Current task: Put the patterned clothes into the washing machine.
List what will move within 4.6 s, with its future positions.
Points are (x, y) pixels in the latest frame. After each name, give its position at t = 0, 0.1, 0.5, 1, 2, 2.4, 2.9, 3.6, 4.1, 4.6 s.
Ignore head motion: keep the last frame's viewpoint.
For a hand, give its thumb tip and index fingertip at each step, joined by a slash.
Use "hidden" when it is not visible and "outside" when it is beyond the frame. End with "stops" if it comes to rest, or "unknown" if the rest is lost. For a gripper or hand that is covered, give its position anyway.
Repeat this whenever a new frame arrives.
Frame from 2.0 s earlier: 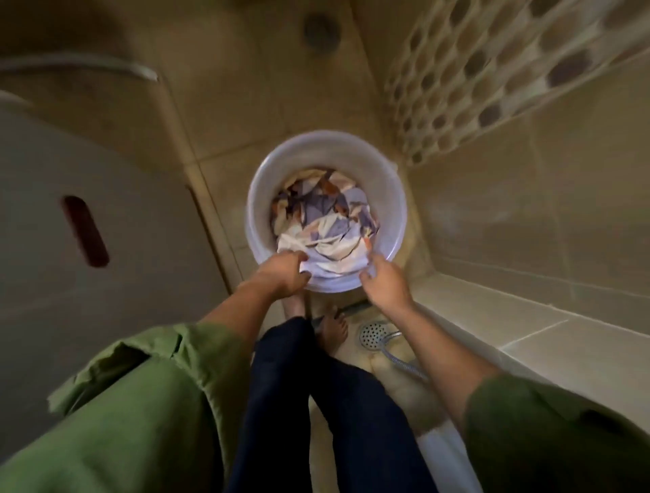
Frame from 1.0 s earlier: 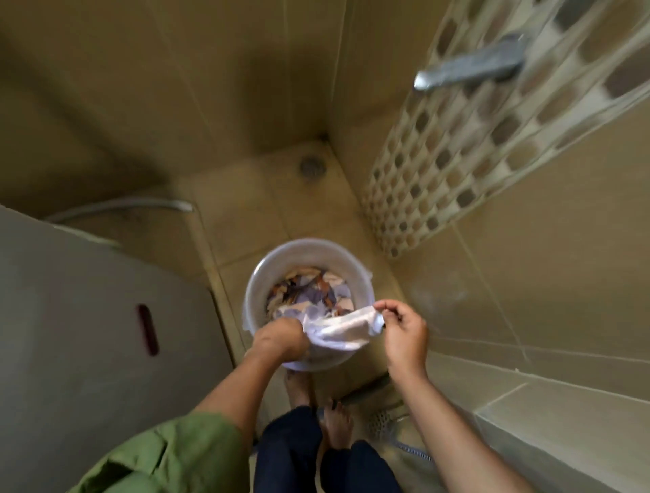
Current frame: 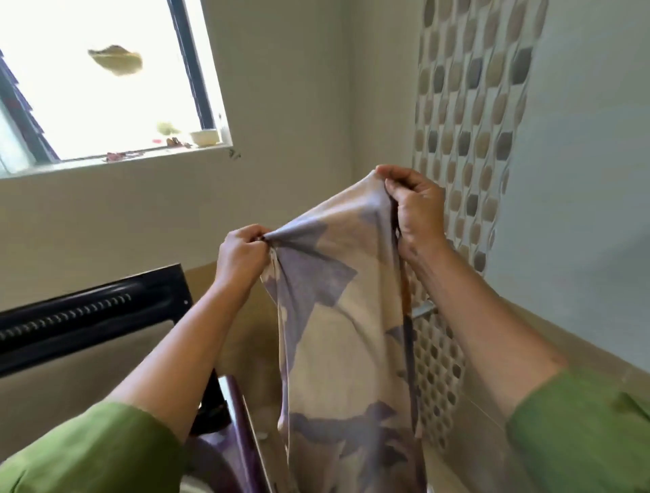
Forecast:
patterned purple, beige and orange cloth: (343, 341) (332, 352) (335, 383) (353, 372) (435, 338) (426, 315) (385, 323) (406, 324) (386, 285) (381, 326)
left hand: (261, 253)/(281, 242) (266, 234)/(279, 218) (349, 228)/(321, 233) (352, 241)/(345, 238) (412, 307)/(410, 316) (333, 220)/(344, 220) (356, 201)/(349, 211) (339, 337)/(346, 333) (210, 204)/(222, 210) (343, 189)/(355, 199)
right hand: (385, 185)/(378, 170) (361, 183)/(356, 163) (336, 198)/(329, 182) (366, 231)/(349, 183) (475, 198)/(460, 187) (530, 198)/(510, 187) (434, 167)/(425, 171) (425, 151)/(422, 159) (534, 119)/(524, 140) (354, 167)/(353, 176)

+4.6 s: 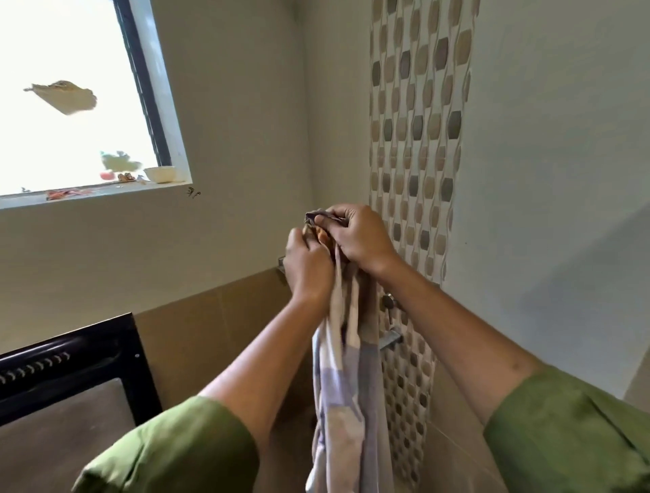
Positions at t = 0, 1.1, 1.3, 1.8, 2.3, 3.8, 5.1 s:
patterned purple, beige and orange cloth: (347, 371) (338, 375) (334, 375) (303, 378) (316, 381) (336, 339) (324, 366)
left hand: (306, 235)/(317, 245) (343, 208)/(343, 228) (318, 220)/(315, 225) (282, 218)/(280, 224) (241, 230)/(240, 239) (217, 207)/(213, 201) (235, 224)/(232, 226)
right hand: (316, 215)/(315, 223) (324, 222)/(318, 218) (333, 259)/(338, 247) (328, 342)/(314, 352) (400, 295)/(389, 300) (433, 164)/(420, 175) (392, 243)/(381, 250)

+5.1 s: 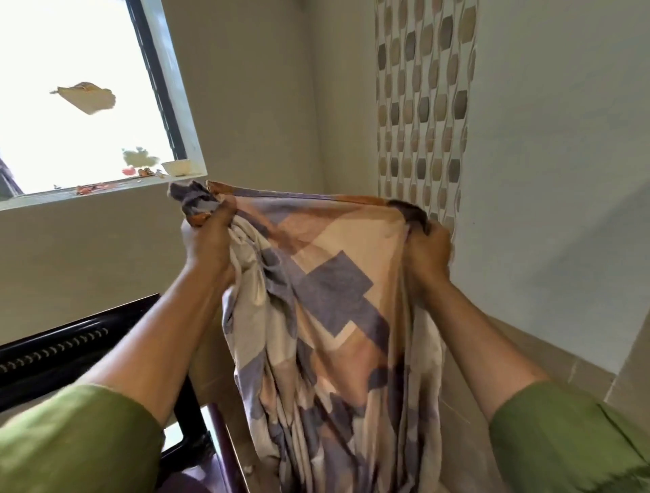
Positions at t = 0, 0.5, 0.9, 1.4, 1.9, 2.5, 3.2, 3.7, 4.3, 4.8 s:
patterned purple, beige and orange cloth: (333, 335) (351, 361) (314, 350) (341, 352) (327, 350) (354, 357) (319, 345) (353, 355) (311, 298) (258, 320)
left hand: (249, 207)/(246, 209) (333, 257)/(334, 244) (285, 223)/(280, 210) (310, 234)/(309, 225) (301, 222)/(301, 212) (330, 226)/(329, 217) (290, 230)/(285, 228) (319, 211)/(322, 207) (319, 152)/(321, 155) (185, 154)/(175, 162)
right hand: (396, 222)/(386, 229) (329, 238)/(324, 237) (358, 336)/(357, 344) (318, 199)/(311, 199) (351, 317)/(347, 311) (321, 191)/(316, 208) (382, 306)/(384, 310) (319, 207)/(306, 201) (260, 357)/(287, 323) (271, 372)/(271, 356)

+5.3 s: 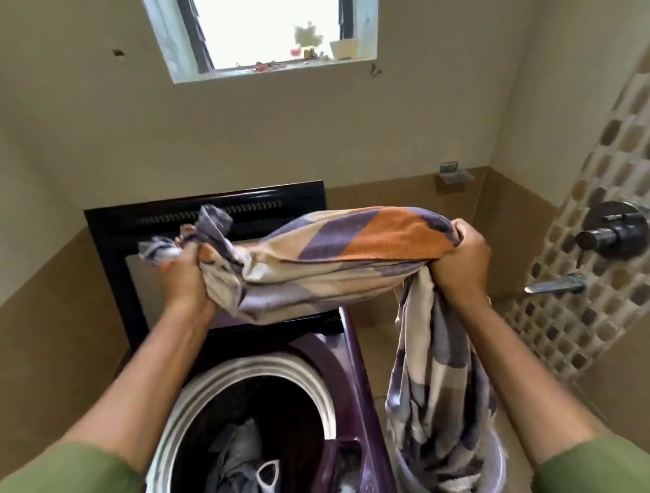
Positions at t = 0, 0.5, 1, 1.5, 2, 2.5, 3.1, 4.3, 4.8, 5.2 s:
patterned purple, beige and orange cloth: (391, 274) (244, 387) (241, 412) (229, 418) (224, 413) (227, 381) (211, 376) (320, 301) (197, 431) (234, 404)
left hand: (198, 244)/(199, 244) (210, 435)/(212, 379) (189, 413)/(189, 410) (214, 448)/(224, 371) (181, 406)/(185, 398) (180, 421)/(190, 367) (186, 336)/(191, 311) (208, 345)/(211, 311) (200, 410)/(206, 341) (195, 376)/(212, 363)
right hand: (439, 239)/(444, 248) (251, 338)/(256, 327) (291, 430)/(288, 362) (246, 388)/(250, 376) (294, 436)/(304, 349) (306, 315)/(317, 316) (292, 396)/(317, 316) (450, 235)/(426, 241) (196, 392)/(178, 366) (314, 421)/(347, 338)

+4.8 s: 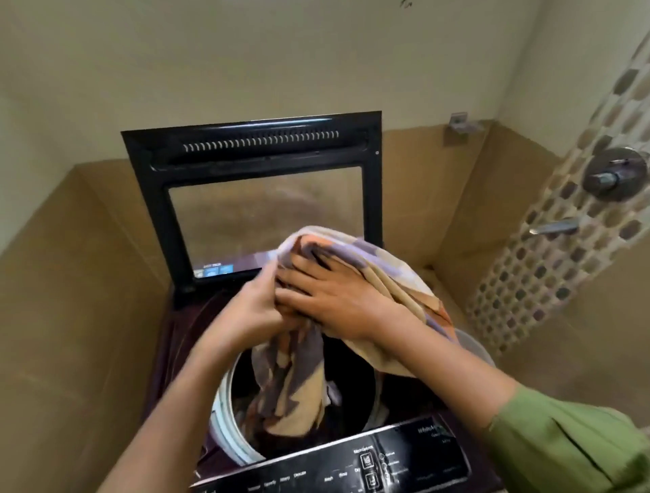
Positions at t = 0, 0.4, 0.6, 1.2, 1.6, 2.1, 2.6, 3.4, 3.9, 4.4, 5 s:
patterned purple, beige and orange cloth: (310, 341) (335, 318) (349, 346) (361, 240) (314, 295) (303, 294) (280, 337) (290, 358) (296, 376) (283, 392) (288, 395)
left hand: (310, 322)/(302, 261) (327, 282)/(345, 268) (394, 289)/(401, 287) (387, 216)/(339, 113) (294, 238)/(311, 215) (240, 245)/(247, 236) (272, 425)/(264, 401) (219, 351)/(225, 316) (221, 351)/(229, 319) (222, 346)/(232, 316) (225, 347)/(231, 317)
right hand: (303, 306)/(278, 285) (393, 335)/(417, 262) (413, 309)/(415, 302) (413, 62)/(405, 51) (361, 286)/(362, 229) (404, 234)/(401, 237) (289, 284)/(287, 290) (275, 388)/(285, 331) (264, 415)/(254, 376) (255, 355)/(254, 352) (286, 376)/(281, 371)

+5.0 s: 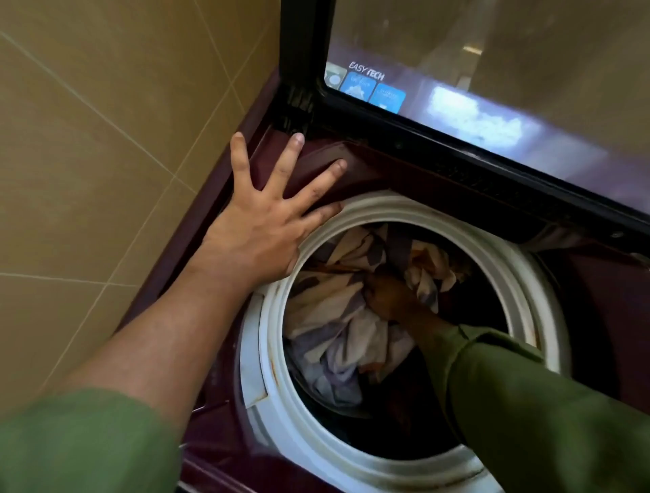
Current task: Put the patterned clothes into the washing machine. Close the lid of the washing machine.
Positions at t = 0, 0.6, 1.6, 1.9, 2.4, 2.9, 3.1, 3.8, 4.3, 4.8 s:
patterned purple, beige and orange cloth: (353, 310) (351, 330) (383, 287) (383, 287) (383, 287) (383, 287) (383, 287) (383, 287) hidden hidden
washing machine lid with glass window: (482, 92) (482, 92) (482, 92) (482, 92) outside outside outside (617, 155) (437, 281) (420, 271)
left hand: (311, 237)/(345, 194) (304, 233)/(344, 193) (301, 261)/(317, 228) unknown
right hand: (365, 290)/(362, 275) (352, 313)/(352, 284) (465, 280)/(444, 263) unknown

